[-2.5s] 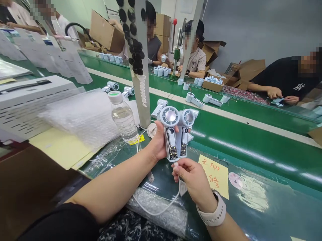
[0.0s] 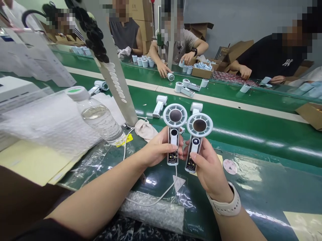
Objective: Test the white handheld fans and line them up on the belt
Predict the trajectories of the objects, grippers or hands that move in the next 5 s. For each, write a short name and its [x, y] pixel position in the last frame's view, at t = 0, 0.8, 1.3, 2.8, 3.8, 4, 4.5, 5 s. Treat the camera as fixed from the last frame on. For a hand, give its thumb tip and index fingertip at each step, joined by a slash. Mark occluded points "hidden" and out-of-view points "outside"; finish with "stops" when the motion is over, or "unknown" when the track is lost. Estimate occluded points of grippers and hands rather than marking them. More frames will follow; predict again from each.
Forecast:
white handheld fan: [174, 133] [172, 133] [175, 134] [175, 138] [184, 140] [184, 141] [176, 162] [142, 126]
white handheld fan: [196, 141] [196, 144] [199, 143] [204, 148] [206, 146] [204, 147] [209, 159] [281, 168]
left hand: [180, 148]/[180, 137] [180, 142]/[177, 135] [182, 143]/[179, 137] [176, 129]/[179, 140] [183, 140]/[182, 136] [183, 140]/[181, 136] [183, 155]/[190, 148] [170, 138]/[164, 135]
right hand: [188, 150]/[190, 137] [191, 148]/[188, 143] [192, 144]/[191, 143] [211, 141]/[201, 141] [210, 138]/[203, 133] [212, 139]/[203, 134] [193, 169]/[205, 138] [257, 169]/[259, 156]

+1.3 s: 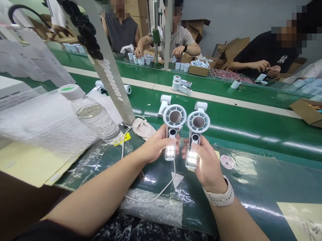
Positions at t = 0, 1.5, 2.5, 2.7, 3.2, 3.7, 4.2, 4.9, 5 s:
white handheld fan: [173, 131] [172, 135] [181, 137] [181, 138] [174, 158] [140, 124] [128, 138] [158, 147] [155, 141]
white handheld fan: [195, 139] [201, 144] [202, 142] [200, 143] [206, 154] [274, 161] [260, 189] [179, 144] [177, 144]
left hand: [180, 140]/[176, 134] [173, 126]/[177, 138] [180, 137]/[179, 134] [181, 137]/[179, 134] [181, 152]/[187, 145] [167, 136]/[161, 132] [140, 137]/[148, 133] [168, 158]/[166, 113] [171, 157]/[164, 111]
right hand: [190, 141]/[188, 140] [208, 138]/[198, 138] [207, 135]/[200, 130] [209, 136]/[200, 131] [190, 165]/[202, 135] [251, 162]/[252, 150] [227, 172]/[232, 161] [166, 165]/[185, 124] [151, 176]/[182, 121]

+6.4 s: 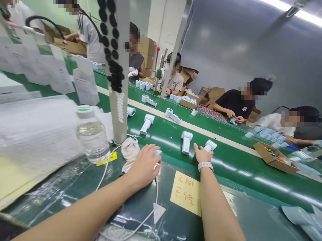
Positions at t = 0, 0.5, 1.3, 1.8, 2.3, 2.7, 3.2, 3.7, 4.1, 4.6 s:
white handheld fan: [209, 147] [190, 149] [168, 161] [159, 149] [157, 148] [160, 151] [157, 149] [159, 149] [178, 149] [185, 162]
white handheld fan: [187, 141] [181, 145] [156, 159] [146, 152] [141, 151] [146, 154] [141, 153] [145, 154] [169, 169] [165, 159]
white handheld fan: [156, 155] [134, 164] [134, 164] [134, 164] [134, 164] [134, 164] [134, 164] [134, 164] [134, 164] hidden
white charging cable: [138, 228] [138, 228] [138, 228] outside outside outside outside outside [138, 226] [138, 226]
left hand: [157, 164]/[159, 165] [165, 173]/[171, 167] [156, 149]/[164, 159] [137, 138]/[155, 145] [131, 139]/[148, 152] [133, 145]/[153, 157] [128, 139]/[147, 155] [129, 146]/[153, 155] [164, 175]/[168, 169] [167, 176]/[170, 159]
right hand: [195, 148]/[199, 147] [181, 154]/[183, 154] [157, 185]/[159, 170] [149, 189]/[145, 187] [141, 201]/[140, 195] [147, 186]/[144, 200] [155, 182]/[150, 196] [158, 180]/[153, 193] [172, 176]/[171, 162] [181, 172]/[181, 164]

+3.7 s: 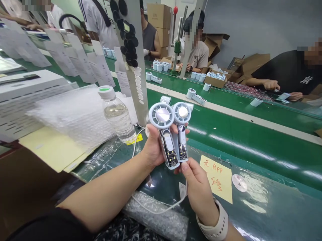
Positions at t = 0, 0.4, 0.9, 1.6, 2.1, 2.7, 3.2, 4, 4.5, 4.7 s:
white handheld fan: [182, 129] [205, 131] [216, 145] [217, 147] [212, 147] [215, 148] [217, 150] [214, 153] [221, 159] [223, 159]
white handheld fan: [167, 134] [193, 151] [185, 139] [188, 142] [184, 139] [185, 139] [186, 141] [191, 145] [186, 147] [186, 146]
white charging cable: [157, 213] [165, 197] stops
left hand: [149, 124]/[176, 135] [191, 158]/[193, 151] [193, 158]/[196, 141] [196, 156]/[198, 145] [193, 152]/[193, 140] [195, 148]/[189, 142] [196, 151]/[190, 146] [190, 141]/[187, 137] [197, 148]/[194, 149] [191, 141]/[192, 143]
right hand: [183, 161]/[177, 172] [198, 159]/[196, 144] [209, 156]/[208, 147] [211, 156]/[207, 151] [207, 157]/[204, 148] [211, 152]/[207, 150] [214, 151]/[208, 151] [221, 147]/[208, 146] [227, 151]/[215, 156] [230, 151]/[219, 153]

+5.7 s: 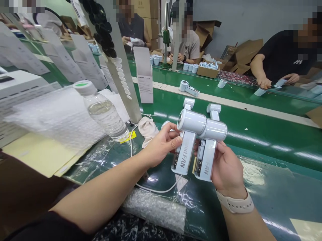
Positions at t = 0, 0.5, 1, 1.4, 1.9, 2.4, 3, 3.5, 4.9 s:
white handheld fan: [209, 149] [220, 160] [289, 191] [277, 165] [191, 159] [201, 142] outside outside hidden
white handheld fan: [187, 141] [184, 157] [146, 138] [139, 125] [180, 151] [185, 137] outside outside outside
white handheld fan: [214, 111] [214, 111] [214, 111] [214, 111] [214, 111] [214, 111] [214, 111] [214, 111] [176, 129]
white handheld fan: [188, 104] [188, 104] [188, 104] [188, 104] [188, 104] [188, 104] [188, 104] [188, 104] [166, 134]
left hand: [186, 136]/[179, 133] [189, 164]/[192, 146] [169, 149]/[170, 143] [172, 145]/[168, 134] [180, 146]/[190, 134] [194, 139]/[187, 130] [186, 140]/[185, 143] [186, 145]/[186, 147] [159, 125]/[176, 133]
right hand: [214, 139]/[207, 135] [195, 167]/[210, 143] [229, 153]/[235, 148] [233, 154]/[237, 149] [187, 152]/[195, 130] [182, 163]/[198, 126] outside [243, 131]/[247, 127] [174, 147]/[170, 139]

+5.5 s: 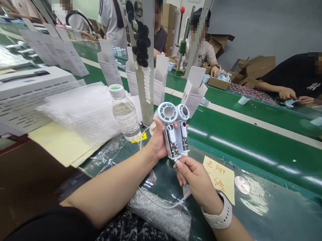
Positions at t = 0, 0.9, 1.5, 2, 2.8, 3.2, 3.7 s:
white handheld fan: [184, 127] [180, 130] [181, 130] [212, 141] [206, 153] [207, 153] [207, 156]
white handheld fan: [170, 129] [165, 132] [167, 133] [174, 137] [185, 142] stops
white charging cable: [166, 207] [162, 212] [178, 211] [177, 198] stops
left hand: [155, 117]/[177, 129] [151, 116]/[173, 131] [162, 122]/[181, 132] unknown
right hand: [176, 161]/[174, 170] [181, 159]/[178, 171] [193, 156]/[190, 169] [209, 155]/[209, 143] [209, 157]/[204, 156] [210, 160]/[205, 157] [211, 156]/[205, 158]

